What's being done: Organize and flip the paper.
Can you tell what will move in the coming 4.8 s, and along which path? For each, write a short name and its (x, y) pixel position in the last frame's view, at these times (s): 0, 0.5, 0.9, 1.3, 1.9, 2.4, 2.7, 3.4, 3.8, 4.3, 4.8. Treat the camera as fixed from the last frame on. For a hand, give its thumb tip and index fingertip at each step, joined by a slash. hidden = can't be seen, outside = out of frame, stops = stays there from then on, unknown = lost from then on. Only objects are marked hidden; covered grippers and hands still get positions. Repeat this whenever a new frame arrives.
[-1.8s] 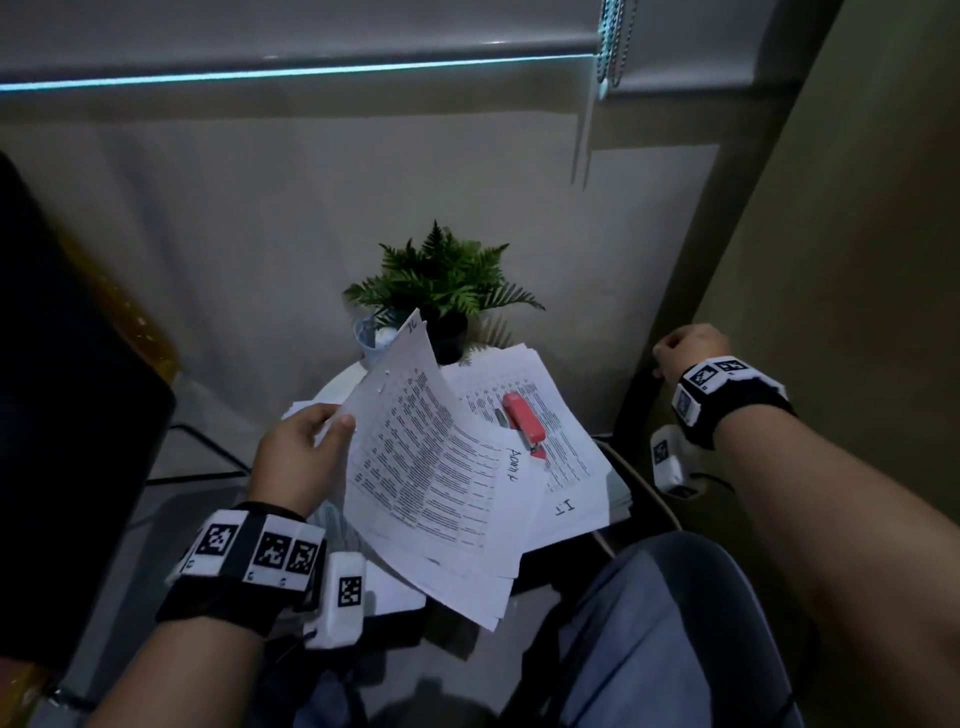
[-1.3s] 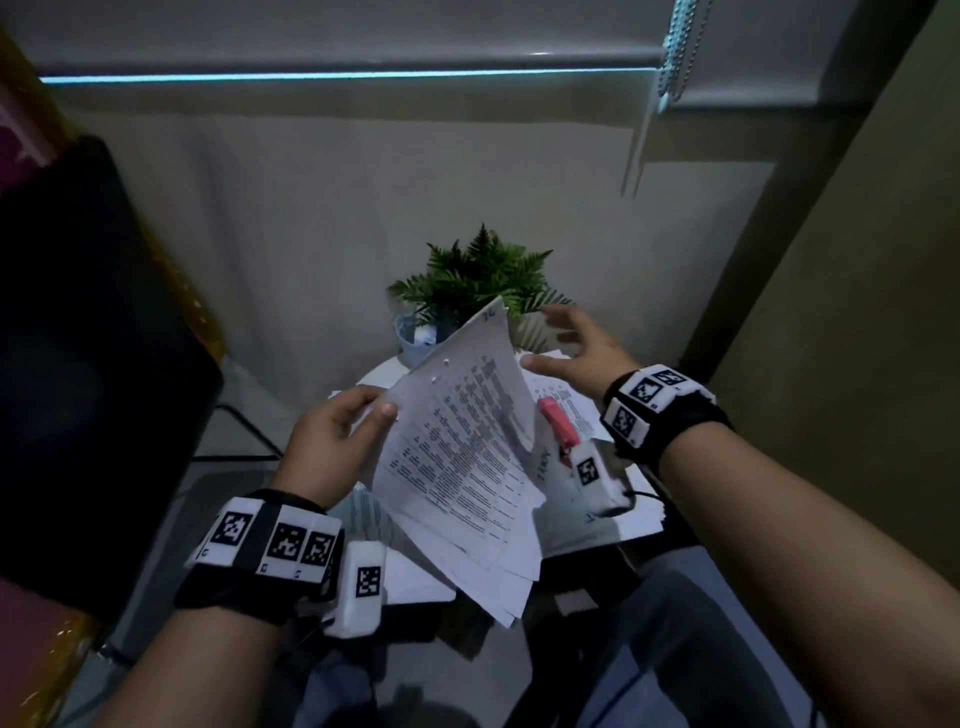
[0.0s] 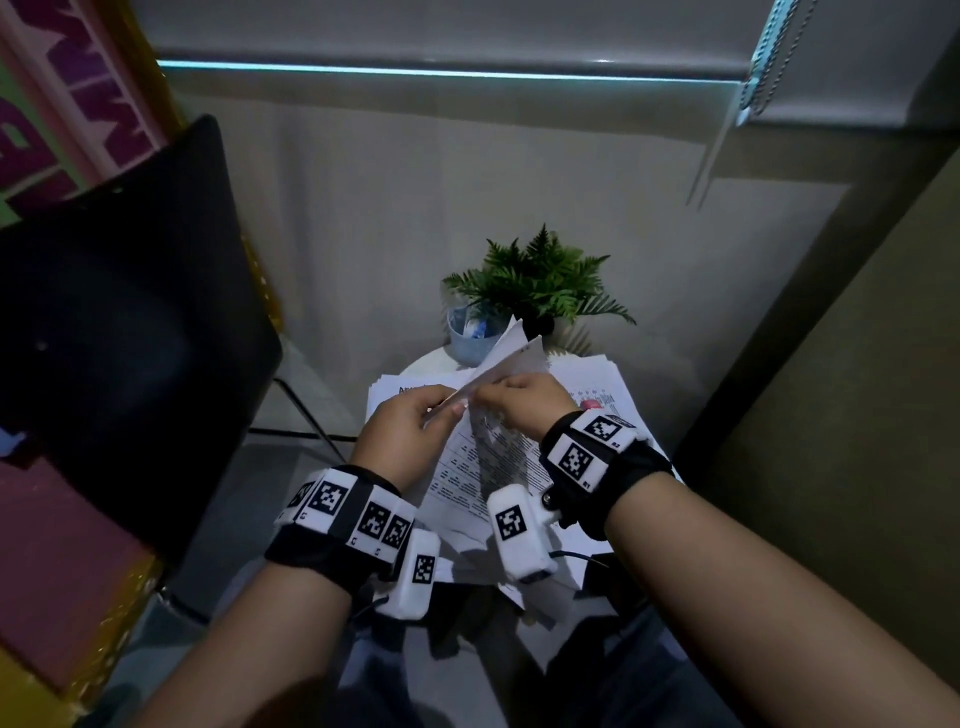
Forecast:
printed sheets marked 16: (483, 462) (494, 457) (492, 464) (493, 467) (495, 461) (491, 464) (504, 457) (518, 447) (518, 409) (481, 362) (489, 371)
left hand: (458, 401)/(468, 402) (455, 379)/(463, 396) (456, 393)/(469, 405) (453, 385)/(457, 416) (462, 379)/(468, 395) (446, 385)/(449, 406) (444, 379)/(440, 392) (457, 369)/(450, 382) (498, 329)/(484, 346) (404, 296)/(350, 274) (414, 347)/(392, 336)
right hand: (474, 393)/(479, 405) (479, 383)/(478, 388) (475, 396)/(476, 401) (480, 384)/(477, 390) (481, 385)/(480, 391) (499, 357)/(498, 361) (605, 369)/(609, 363) (756, 376)/(744, 373) (544, 358)/(564, 304) (567, 289)/(568, 268) (550, 341)/(547, 321)

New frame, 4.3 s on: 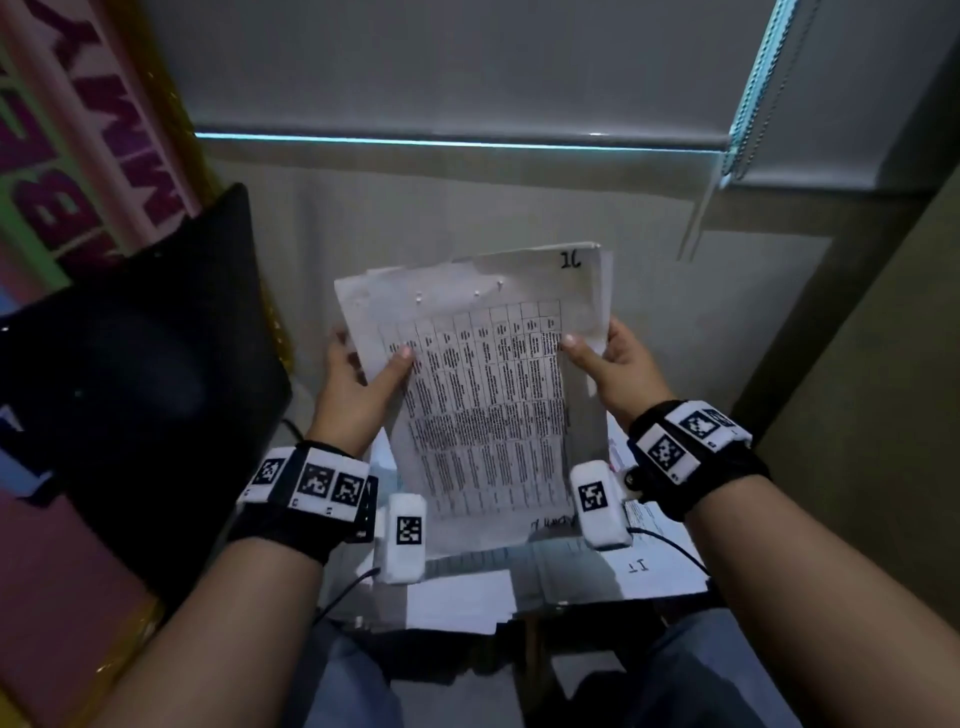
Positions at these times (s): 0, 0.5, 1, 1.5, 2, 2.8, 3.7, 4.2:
printed sheets marked 16: (483, 408) (490, 417) (476, 417) (472, 419) (461, 409) (461, 431) (466, 449) (472, 447)
left hand: (411, 347)/(362, 325) (419, 394)/(399, 383) (425, 363)/(436, 345) (382, 399)/(292, 379) (344, 399)/(347, 402) (370, 447)/(348, 430) (390, 418)/(342, 369) (494, 375)/(504, 349)
right hand: (564, 341)/(565, 320) (549, 389)/(545, 370) (524, 360)/(562, 271) (574, 371)/(577, 351) (562, 417)/(566, 399) (550, 424)/(565, 415) (545, 412)/(549, 399) (534, 393)/(540, 384)

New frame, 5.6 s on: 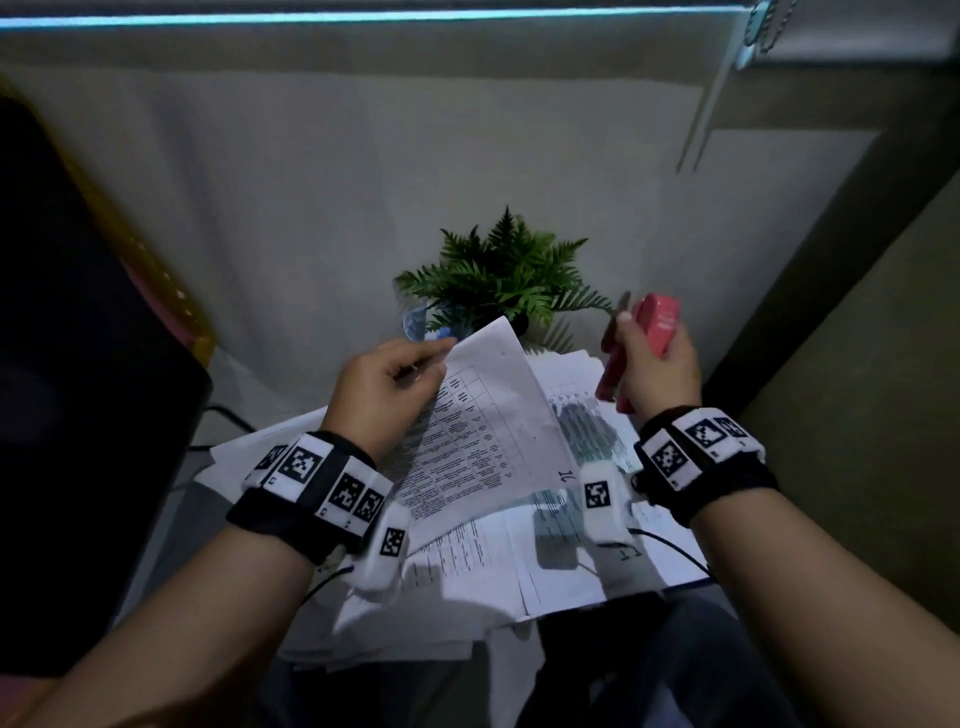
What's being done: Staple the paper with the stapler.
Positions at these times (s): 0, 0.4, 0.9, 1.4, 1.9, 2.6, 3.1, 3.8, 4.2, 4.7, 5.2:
printed sheets marked 16: (420, 450) (410, 479) (415, 546) (433, 541) (414, 418) (541, 469) (600, 458) stops
red stapler: (642, 342) (613, 345) (602, 344) (616, 327) (729, 324) (608, 467) (618, 465) (574, 449) (524, 440) (561, 454) (564, 425)
printed sheets headed ADMIN: (447, 555) (447, 555) (447, 555) (447, 555) (447, 555) (447, 555) (415, 493) (403, 485) (420, 465) (455, 482) (394, 436)
left hand: (441, 365)/(452, 339) (439, 376)/(452, 346) (459, 403)/(482, 376) (470, 473)/(476, 434) (304, 413)/(312, 404) (379, 493)/(381, 498) (384, 508)/(325, 490) (353, 470)/(333, 471) (337, 463)/(319, 455) (368, 455)/(352, 444) (307, 452)/(267, 449)
right hand: (619, 311)/(632, 314) (582, 308)/(624, 307) (640, 260)/(616, 276) (635, 229)/(583, 275) (796, 256)/(715, 287) (594, 414)/(602, 444) (599, 418)/(623, 447) (549, 402)/(565, 430) (522, 376)/(494, 414) (539, 369)/(530, 407) (564, 355)/(553, 393)

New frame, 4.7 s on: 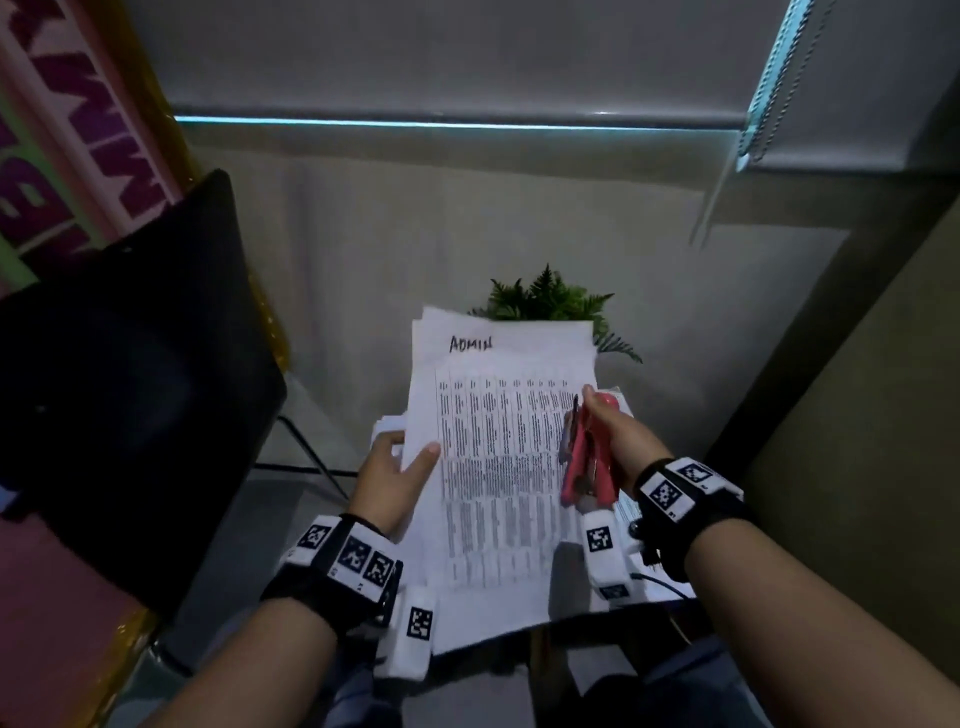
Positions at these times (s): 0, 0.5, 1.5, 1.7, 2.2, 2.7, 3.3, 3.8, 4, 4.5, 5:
red stapler: (590, 450) (591, 438) (498, 470) (491, 468) (485, 462) (485, 461) (487, 460) (494, 466) (512, 464) (512, 460) (521, 461)
printed sheets headed ADMIN: (498, 477) (444, 432) (495, 517) (492, 513) (486, 502) (491, 504) (492, 505) (495, 505) (498, 502) (503, 496) (501, 487)
left hand: (434, 441)/(422, 432) (378, 444)/(342, 442) (483, 516)/(472, 474) (483, 517)/(473, 471) (486, 522)/(468, 465) (487, 520)/(469, 465) (486, 521)/(469, 469) (484, 523)/(473, 461) (481, 526)/(481, 462) (496, 529)/(491, 462) (496, 517)/(491, 457)
right hand: (575, 380)/(565, 415) (593, 378)/(582, 412) (499, 476)/(510, 467) (492, 476)/(503, 461) (485, 475)/(488, 437) (485, 466)/(486, 444) (487, 458)/(488, 449) (495, 470)/(492, 447) (515, 469)/(511, 443) (513, 463)/(510, 442) (522, 462)/(518, 441)

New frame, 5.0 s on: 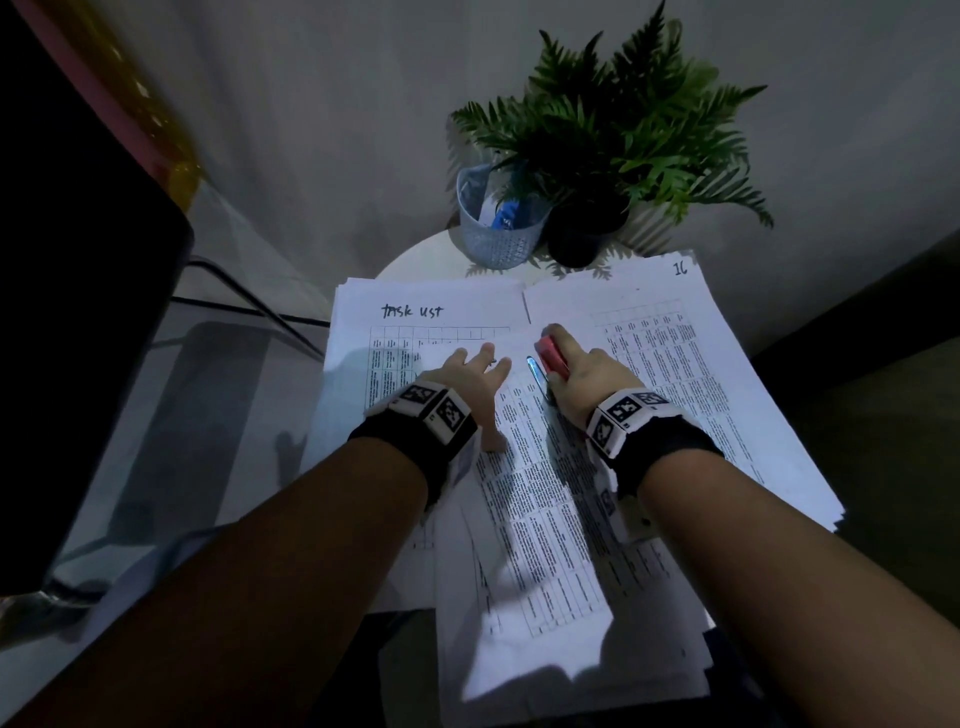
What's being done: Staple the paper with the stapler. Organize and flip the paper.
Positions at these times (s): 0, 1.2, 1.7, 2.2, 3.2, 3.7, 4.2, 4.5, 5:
red stapler: (549, 363) (538, 358) (542, 360) (664, 376) (698, 384) (719, 389) stops
printed sheets headed ADMIN: (543, 503) (545, 502) (544, 504) (552, 503) (584, 558) (594, 600) (602, 596) (584, 629) (625, 515)
left hand: (508, 446)/(506, 355) (507, 444)/(513, 352) (506, 442)/(512, 352) (493, 404)/(463, 342) (530, 459)/(547, 431) (556, 441)/(543, 460) (552, 432)/(504, 478) (547, 450)/(497, 500) (487, 385)/(477, 399)
right hand: (551, 368)/(548, 334) (537, 353)/(537, 334) (538, 356)/(540, 337) (660, 376)/(674, 339) (584, 388)/(599, 420) (598, 447)/(603, 516) (579, 442)/(600, 469) (653, 394)/(653, 421) outside

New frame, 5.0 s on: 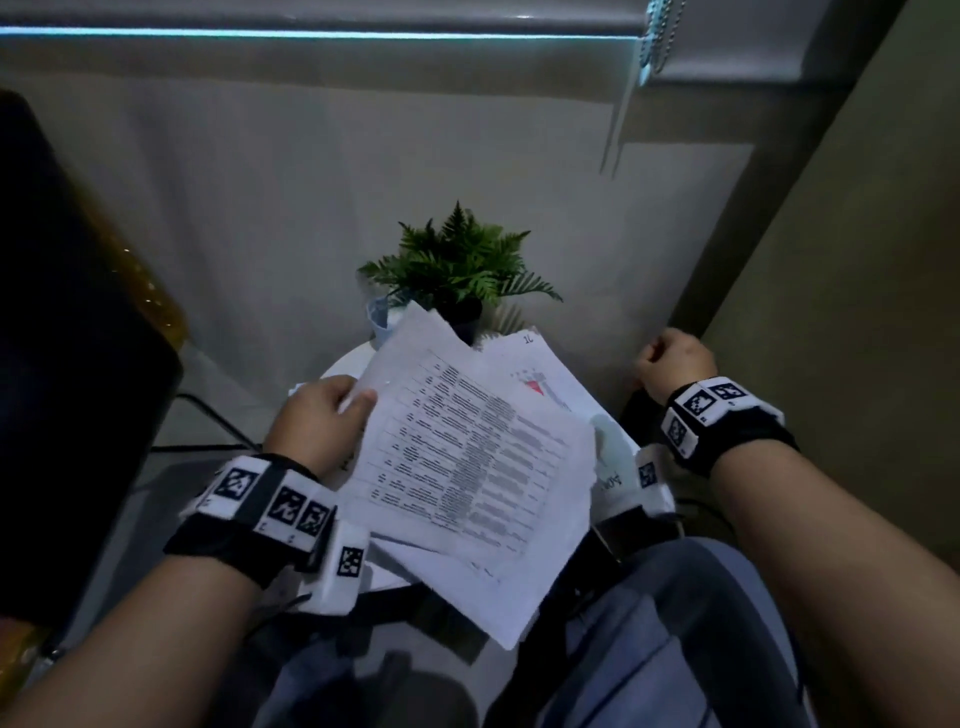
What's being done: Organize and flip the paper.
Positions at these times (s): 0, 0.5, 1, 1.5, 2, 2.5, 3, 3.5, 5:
printed sheets headed ADMIN: (465, 453) (459, 398) (450, 369) (445, 417) (448, 422) (452, 432) (453, 424) (442, 366) (402, 362)
left hand: (369, 387)/(369, 402) (357, 361)/(369, 374) (371, 370)/(390, 374) (390, 411)/(397, 396) (387, 409)/(399, 396) (365, 390)/(366, 378) (350, 391)/(349, 377) (365, 297)/(344, 308) (328, 345)/(320, 329)
right hand: (648, 354)/(645, 361) (613, 358)/(613, 361) (376, 418)/(398, 428) (409, 413)/(408, 420) (393, 410)/(398, 413) (575, 367)/(578, 372) (694, 359)/(682, 370) (473, 319)/(503, 263) (481, 291)/(480, 275)

